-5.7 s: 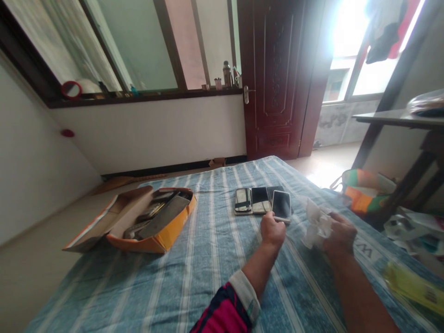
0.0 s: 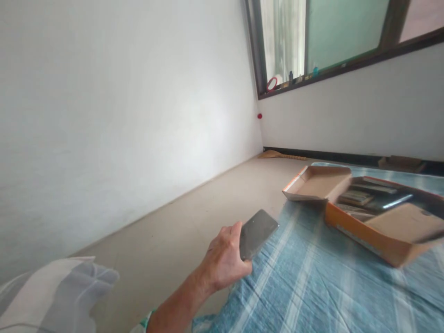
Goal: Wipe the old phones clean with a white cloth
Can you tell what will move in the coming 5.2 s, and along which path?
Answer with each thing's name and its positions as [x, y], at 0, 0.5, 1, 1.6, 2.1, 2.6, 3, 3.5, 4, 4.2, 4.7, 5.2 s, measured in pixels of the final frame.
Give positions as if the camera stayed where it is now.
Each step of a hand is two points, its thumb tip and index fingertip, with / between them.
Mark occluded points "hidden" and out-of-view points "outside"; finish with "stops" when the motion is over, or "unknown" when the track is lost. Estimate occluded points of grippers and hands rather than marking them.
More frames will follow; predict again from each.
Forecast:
dusty black smartphone: [254, 235] [258, 228] [428, 293] outside outside outside outside outside outside outside outside outside
left hand: [243, 259]/[244, 231] [246, 251]/[249, 223] [392, 318]/[401, 281] outside outside outside outside outside outside outside outside outside

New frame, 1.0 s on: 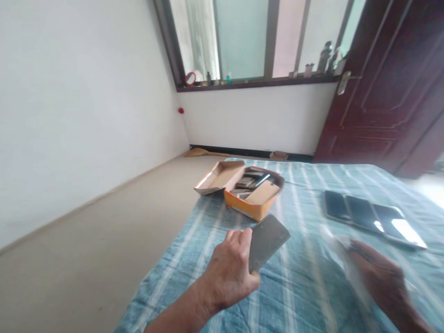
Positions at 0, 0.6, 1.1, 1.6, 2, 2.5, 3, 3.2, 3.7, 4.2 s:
dusty black smartphone: [264, 243] [338, 254] [330, 259] [336, 253] [336, 252] [338, 255] [336, 257] [334, 257] [336, 258] [338, 256]
white cloth: [345, 259] [351, 245] [343, 255] [340, 264] [343, 265] [340, 268] [361, 265] [355, 256] [344, 263] [335, 273]
left hand: [248, 271]/[254, 243] [333, 274]/[332, 250] [319, 278]/[316, 246] [308, 269]/[312, 244] [306, 277]/[312, 246] [306, 284]/[315, 258] [312, 275]/[314, 262] [310, 270]/[313, 263] [307, 270]/[312, 262] [300, 265]/[309, 263]
right hand: [352, 250]/[347, 243] [356, 253]/[339, 243] [348, 264]/[327, 250] [317, 271]/[301, 256] [314, 277]/[301, 258] [322, 286]/[314, 299] [371, 259]/[361, 252] [364, 256]/[348, 246] [361, 278]/[339, 256] [335, 287]/[311, 268]

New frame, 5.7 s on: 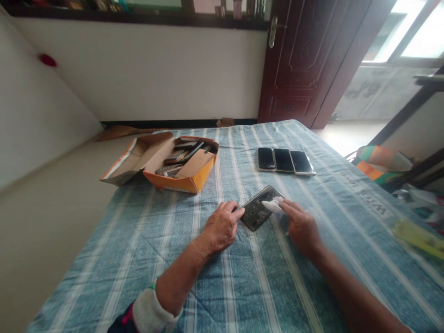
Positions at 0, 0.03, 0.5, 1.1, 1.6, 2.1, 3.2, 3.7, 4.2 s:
white cloth: [275, 205] [272, 206] [262, 225] [263, 223] [271, 208] [272, 200] [282, 190] [265, 207] [260, 222]
right hand: [293, 213]/[277, 203] [290, 214]/[274, 204] [253, 237]/[246, 230] [261, 231]/[252, 224] [279, 216]/[266, 209] [281, 205]/[268, 199] [276, 192]/[265, 187] [260, 216]/[244, 211] [257, 235]/[244, 228]

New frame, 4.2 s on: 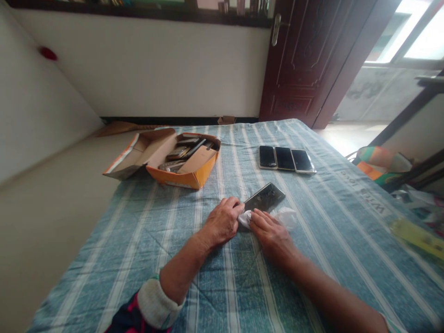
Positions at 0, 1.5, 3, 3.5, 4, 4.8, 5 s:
dusty black smartphone: [262, 203] [262, 203] [254, 207] [257, 206] [256, 207] [262, 205] [257, 201]
white cloth: [260, 218] [257, 222] [268, 189] [288, 193] [284, 193] [294, 204] [294, 200]
left hand: [234, 219]/[245, 211] [233, 219]/[246, 209] [249, 235]/[254, 223] [248, 232]/[253, 221] [247, 230]/[252, 221] [253, 221]/[254, 209] [252, 217]/[247, 200]
right hand: [257, 230]/[245, 223] [262, 232]/[246, 223] [265, 196]/[253, 192] [278, 198]/[271, 193] [278, 195]/[270, 193] [289, 210]/[278, 202] [285, 197]/[274, 193]

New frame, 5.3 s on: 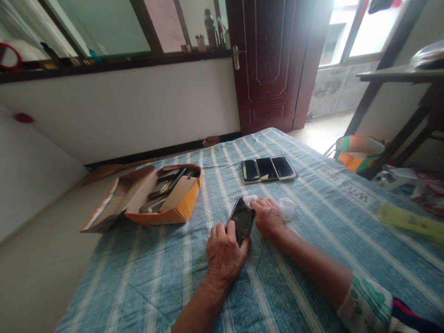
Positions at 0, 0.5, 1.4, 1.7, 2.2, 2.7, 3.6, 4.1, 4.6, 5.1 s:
white cloth: [272, 206] [259, 227] [252, 214] [269, 207] [274, 206] [277, 208] [276, 196] [242, 228] [239, 229] [238, 231]
left hand: [243, 237]/[234, 227] [237, 257]/[237, 227] [237, 249]/[236, 229] [247, 245]/[236, 223] [237, 245]/[235, 225] [237, 246]/[236, 231] [238, 245]/[236, 229] [238, 244]/[237, 235] stops
right hand: [257, 209]/[250, 205] [249, 240]/[244, 233] [263, 219]/[252, 218] [272, 198]/[264, 193] [276, 201]/[270, 202] [281, 211]/[273, 205] [278, 196]/[272, 191] [246, 223]/[244, 226] [247, 234]/[237, 231] [244, 235]/[236, 231]

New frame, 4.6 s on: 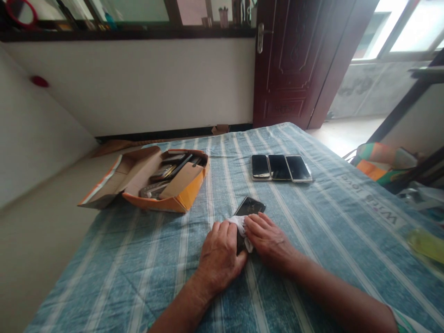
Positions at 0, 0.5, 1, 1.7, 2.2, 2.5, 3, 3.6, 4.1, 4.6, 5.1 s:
dusty black smartphone: [245, 220] [246, 216] [249, 209] [243, 229] [245, 226] [249, 237] [252, 233] [245, 229] [243, 230] [249, 230] [248, 227]
white cloth: [242, 229] [241, 231] [224, 219] [245, 203] [258, 210] [238, 208] [253, 207] [255, 230] [248, 220] [264, 235] [253, 238]
left hand: [239, 247]/[239, 238] [236, 247]/[238, 234] [236, 246]/[232, 213] [241, 249]/[232, 216] [243, 249]/[236, 221] [258, 263]/[252, 235] [235, 233]/[237, 209] [237, 234]/[236, 203] [238, 236]/[242, 206] [239, 238]/[237, 212] [240, 237]/[234, 212]
right hand: [250, 236]/[240, 232] [247, 237]/[238, 231] [231, 228]/[231, 228] [254, 207]/[251, 207] [265, 217]/[262, 214] [250, 210]/[239, 210] [264, 202]/[251, 197] [268, 235]/[259, 233] [253, 225]/[250, 223] [274, 246]/[264, 238] [264, 251]/[255, 240]

